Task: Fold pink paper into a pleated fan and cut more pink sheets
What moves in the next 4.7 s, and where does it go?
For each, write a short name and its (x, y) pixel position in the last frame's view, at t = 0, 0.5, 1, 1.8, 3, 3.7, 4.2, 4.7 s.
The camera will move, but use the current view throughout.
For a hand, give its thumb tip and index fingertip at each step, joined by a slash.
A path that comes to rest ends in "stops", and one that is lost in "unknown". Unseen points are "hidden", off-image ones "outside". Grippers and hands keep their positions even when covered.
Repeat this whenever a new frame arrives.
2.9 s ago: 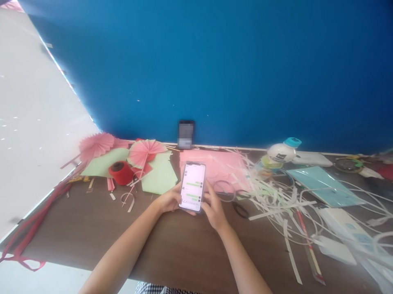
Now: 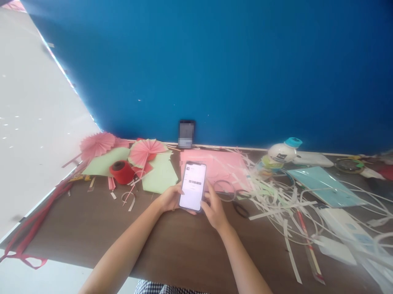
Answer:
left hand: (184, 195)/(192, 175) (186, 194)/(192, 176) (188, 194)/(193, 177) (182, 205)/(194, 178) (184, 206)/(193, 178) (185, 207)/(194, 178) (185, 208)/(193, 177) (184, 204)/(192, 177)

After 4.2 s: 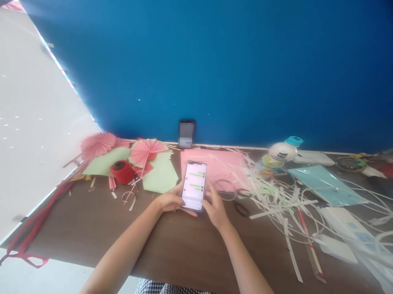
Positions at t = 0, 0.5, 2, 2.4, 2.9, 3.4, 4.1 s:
left hand: (185, 207)/(193, 177) (185, 203)/(192, 177) (185, 200)/(193, 177) (185, 200)/(192, 177) (184, 199)/(193, 177) (185, 198)/(193, 176) (183, 200)/(193, 177)
right hand: (202, 198)/(206, 176) (200, 195)/(205, 174) (199, 195)/(197, 182) stops

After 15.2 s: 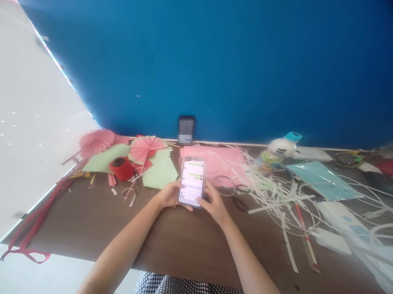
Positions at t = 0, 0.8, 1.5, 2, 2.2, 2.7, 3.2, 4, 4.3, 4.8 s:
left hand: (184, 188)/(193, 175) (186, 179)/(199, 181) (186, 189)/(195, 177) (185, 192)/(194, 177) (186, 192)/(194, 177) (184, 195)/(194, 178) (185, 192)/(194, 178) (183, 197)/(194, 179) (182, 197)/(194, 177) (185, 200)/(188, 171)
right hand: (196, 197)/(197, 179) (202, 188)/(197, 180) (201, 188)/(196, 179) (207, 185)/(198, 179) (207, 186)/(197, 179) (206, 186)/(198, 180) (206, 186)/(197, 179) (206, 185)/(197, 179) (203, 190)/(200, 174) (200, 191)/(204, 171)

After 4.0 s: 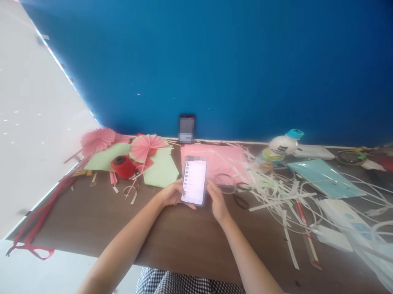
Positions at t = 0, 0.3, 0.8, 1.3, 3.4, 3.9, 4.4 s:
smartphone with bright chat screen: (194, 181) (193, 180) (192, 178) (194, 177) (193, 178) (182, 169) (178, 168)
left hand: (185, 194)/(195, 177) (183, 194)/(195, 175) (186, 197)/(189, 169) (191, 200)/(190, 169) (183, 194)/(191, 169) (174, 185)/(181, 161) (171, 173)/(178, 161)
right hand: (207, 183)/(198, 177) (204, 187)/(201, 172) (201, 189)/(205, 169) (202, 193)/(206, 169) unknown

